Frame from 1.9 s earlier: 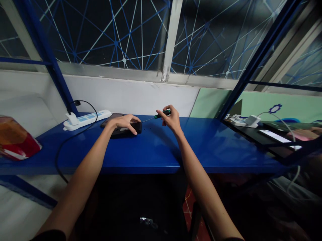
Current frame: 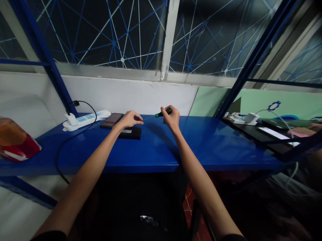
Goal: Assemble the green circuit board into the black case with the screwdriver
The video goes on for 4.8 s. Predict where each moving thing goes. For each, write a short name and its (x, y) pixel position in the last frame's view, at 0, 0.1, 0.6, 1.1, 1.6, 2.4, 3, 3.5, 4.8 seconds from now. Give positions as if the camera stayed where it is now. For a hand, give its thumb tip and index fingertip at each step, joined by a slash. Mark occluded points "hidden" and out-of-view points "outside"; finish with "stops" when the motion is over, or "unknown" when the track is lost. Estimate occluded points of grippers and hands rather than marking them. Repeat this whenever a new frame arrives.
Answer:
left hand: (144, 123)/(143, 122) (144, 123)/(143, 122) (144, 122)/(142, 121) (144, 121)/(141, 120) (144, 120)/(142, 119) (145, 118)/(142, 118) (135, 135)/(141, 123) (137, 135)/(142, 124) (138, 127)/(142, 118)

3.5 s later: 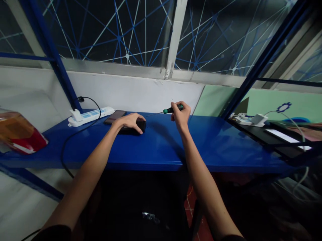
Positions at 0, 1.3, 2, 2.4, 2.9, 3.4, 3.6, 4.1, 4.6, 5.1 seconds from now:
green and black screwdriver: (166, 111) (163, 113) (163, 112) (163, 113) (163, 113) (161, 122) stops
left hand: (141, 133)/(145, 122) (142, 125)/(146, 116) (144, 125)/(145, 116) (144, 126)/(145, 116) (143, 126)/(145, 117) (143, 131)/(143, 121) stops
right hand: (172, 103)/(173, 108) (170, 103)/(172, 109) (170, 101)/(171, 107) (169, 103)/(171, 108) (167, 103)/(170, 109) (165, 122)/(166, 119) (165, 125)/(166, 122) (165, 122)/(167, 122) stops

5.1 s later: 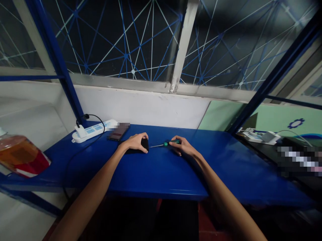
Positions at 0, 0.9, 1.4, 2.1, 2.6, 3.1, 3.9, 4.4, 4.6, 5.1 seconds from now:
right hand: (170, 143)/(173, 143) (169, 142)/(172, 143) (169, 143)/(173, 144) (170, 141)/(173, 146) (169, 141)/(176, 148) (169, 142)/(175, 148) (169, 146)/(174, 145) (168, 148)/(174, 147) (169, 144)/(176, 151) (168, 146)/(175, 148)

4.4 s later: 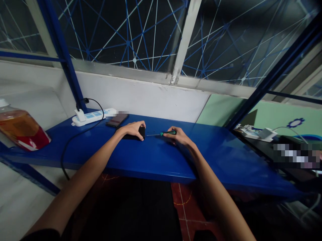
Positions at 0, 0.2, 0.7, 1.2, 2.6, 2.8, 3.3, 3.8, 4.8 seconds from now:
black rectangular case: (135, 133) (135, 133) (135, 133) (136, 132) (141, 135) stops
green and black screwdriver: (162, 134) (162, 134) (162, 134) (166, 127) stops
left hand: (143, 141)/(145, 129) (143, 141)/(145, 129) (143, 141)/(145, 129) (145, 138)/(144, 126) (145, 124)/(136, 123) (150, 127)/(148, 123) (152, 126)/(150, 126) stops
right hand: (164, 134)/(169, 134) (165, 131)/(171, 138) (164, 132)/(170, 135) (168, 126)/(172, 131) stops

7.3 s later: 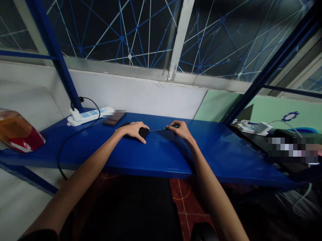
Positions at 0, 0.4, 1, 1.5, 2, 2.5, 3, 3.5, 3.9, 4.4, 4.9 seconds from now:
left hand: (146, 143)/(150, 131) (146, 142)/(150, 130) (149, 132)/(150, 130) (149, 131)/(149, 131) (149, 130)/(149, 132) (149, 130)/(150, 132) (149, 130)/(150, 132) (149, 129)/(150, 131) (149, 129)/(151, 131) (145, 140)/(152, 127) (145, 139)/(151, 127)

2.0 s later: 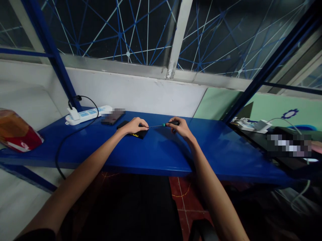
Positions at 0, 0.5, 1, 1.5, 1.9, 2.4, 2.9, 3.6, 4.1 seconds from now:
left hand: (148, 129)/(148, 130) (148, 129)/(149, 130) (148, 129)/(149, 130) (148, 128)/(149, 130) (148, 128)/(150, 129) (144, 139)/(151, 125) (144, 137)/(150, 125) (145, 132)/(150, 121) (146, 134)/(151, 124)

